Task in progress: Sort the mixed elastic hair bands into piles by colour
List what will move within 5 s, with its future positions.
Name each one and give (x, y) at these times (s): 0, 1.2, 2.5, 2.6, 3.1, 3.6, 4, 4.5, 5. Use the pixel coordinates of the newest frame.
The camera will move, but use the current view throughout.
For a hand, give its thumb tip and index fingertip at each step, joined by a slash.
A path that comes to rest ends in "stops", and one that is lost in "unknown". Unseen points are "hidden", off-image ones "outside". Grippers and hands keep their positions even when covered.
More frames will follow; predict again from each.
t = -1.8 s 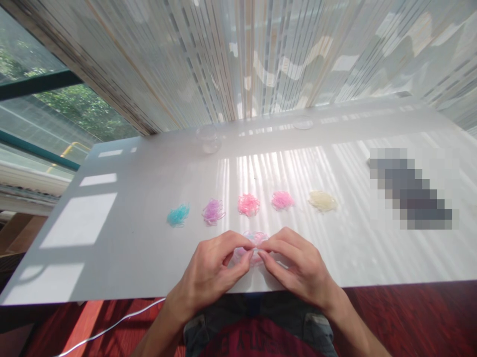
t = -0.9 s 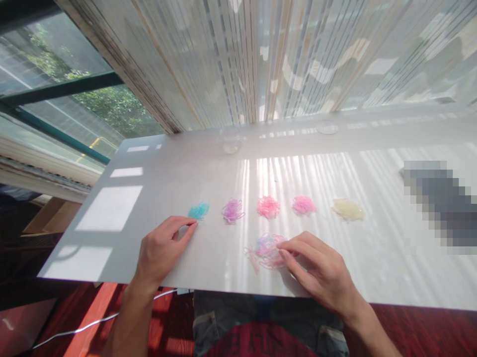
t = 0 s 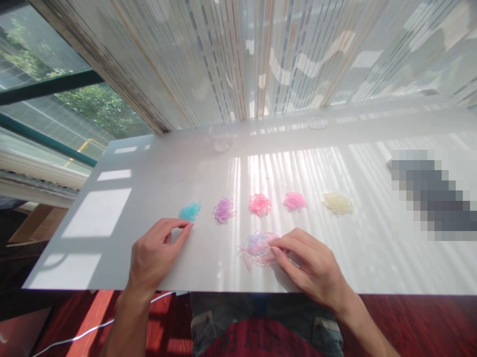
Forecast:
left hand: (188, 225)/(189, 226) (255, 254)/(260, 242) (253, 246)/(258, 246) (252, 245)/(256, 245) (250, 243)/(253, 242) (261, 244)/(267, 243) (261, 246)/(266, 245) (263, 251)/(267, 247) (262, 251)/(267, 247)
right hand: (277, 248)/(271, 251) (280, 248)/(269, 238) (292, 245)/(290, 247) (292, 245)/(290, 247) (285, 251)/(280, 245) (279, 251)/(275, 245) (280, 248)/(276, 247) (283, 249)/(278, 249) (285, 249)/(281, 248)

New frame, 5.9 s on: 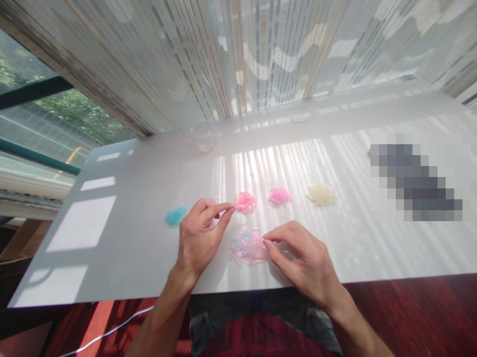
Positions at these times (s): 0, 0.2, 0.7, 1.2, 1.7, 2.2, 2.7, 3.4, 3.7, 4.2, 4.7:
left hand: (231, 212)/(234, 210) (234, 204)/(236, 202) (233, 205)/(235, 203) (231, 205)/(234, 202) (233, 244)/(238, 235) (237, 248)/(243, 245) (242, 249)/(248, 249) (233, 246)/(236, 246) (235, 247)/(238, 244) (245, 248)/(252, 245) (244, 249)/(251, 247)
right hand: (269, 241)/(264, 243) (269, 241)/(265, 244) (270, 241)/(265, 244) (270, 241)/(265, 244) (266, 243)/(259, 240) (256, 251)/(251, 246) (258, 247)/(254, 248) (265, 243)/(258, 244) (266, 241)/(261, 242) (266, 243)/(260, 244) (265, 246)/(260, 246)

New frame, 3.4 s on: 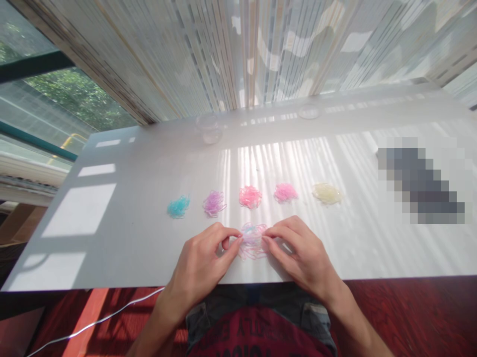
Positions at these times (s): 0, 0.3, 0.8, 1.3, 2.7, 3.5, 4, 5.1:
left hand: (237, 240)/(240, 239) (238, 240)/(241, 238) (249, 241)/(257, 239) (248, 242)/(256, 240) (247, 243)/(254, 241) (246, 243)/(252, 243) (244, 246)/(251, 247) (248, 243)/(253, 244)
right hand: (270, 237)/(263, 238) (271, 235)/(266, 236) (271, 237)/(266, 238) (270, 241)/(266, 240) (270, 242)/(265, 240) (269, 243)/(266, 238) (268, 247)/(264, 247) (273, 244)/(270, 247)

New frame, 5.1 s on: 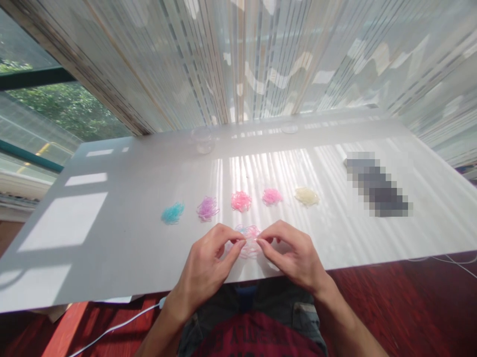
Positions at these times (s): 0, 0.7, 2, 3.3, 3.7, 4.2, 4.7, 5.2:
pale yellow hair band: (254, 240) (315, 201) hidden hidden hidden hidden hidden hidden
pale yellow hair band: hidden hidden hidden hidden (232, 247) (234, 249) (235, 250) (299, 214)
left hand: (240, 242)/(245, 242) (235, 240)/(239, 241) (222, 250)/(226, 246) (221, 250)/(225, 252) (226, 250)/(229, 251) (225, 251)/(228, 251) (224, 252)/(227, 253) (217, 248)/(219, 248)
right hand: (262, 241)/(260, 243) (321, 202)/(319, 202) (234, 251)/(230, 252) (236, 253)/(229, 245) (240, 248)/(233, 247) (243, 249)/(238, 250) (242, 249)/(239, 251) (303, 218)/(303, 219)

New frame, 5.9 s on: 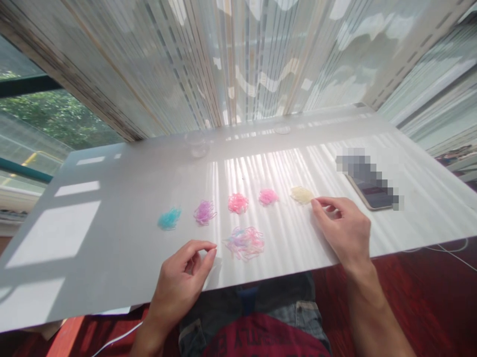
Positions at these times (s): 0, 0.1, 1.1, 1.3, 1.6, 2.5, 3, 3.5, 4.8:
left hand: (212, 252)/(213, 252) (212, 252)/(215, 249) (234, 244)/(238, 238) (233, 243)/(238, 241) (231, 244)/(237, 243) (235, 243)/(238, 241) (230, 238)/(232, 232) (229, 238)/(233, 232) (232, 241)/(235, 239)
right hand: (315, 201)/(315, 203) (314, 202)/(314, 204) (246, 243)/(239, 241) (246, 242)/(240, 240) (248, 242)/(241, 238) (252, 236)/(248, 235) (253, 232)/(249, 234) (250, 233)/(247, 237) (248, 239)/(239, 237)

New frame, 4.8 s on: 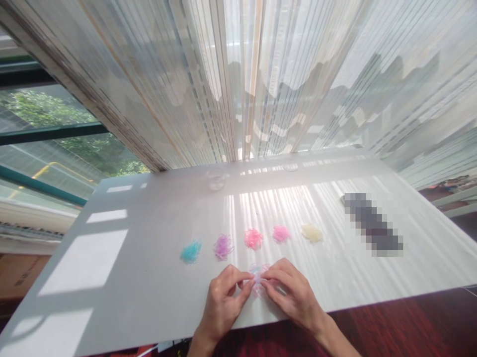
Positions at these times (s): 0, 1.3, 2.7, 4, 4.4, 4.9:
purple hair band: (254, 279) (278, 237) (218, 251) hidden hidden hidden
left hand: (252, 281)/(255, 279) (272, 237)/(274, 239) (214, 253)/(215, 252) (254, 285)/(253, 283) stops
right hand: (267, 280)/(260, 279) (298, 243)/(294, 241) (298, 245)/(296, 244) (273, 278)/(263, 274) (268, 280)/(260, 276) (264, 281)/(258, 278)

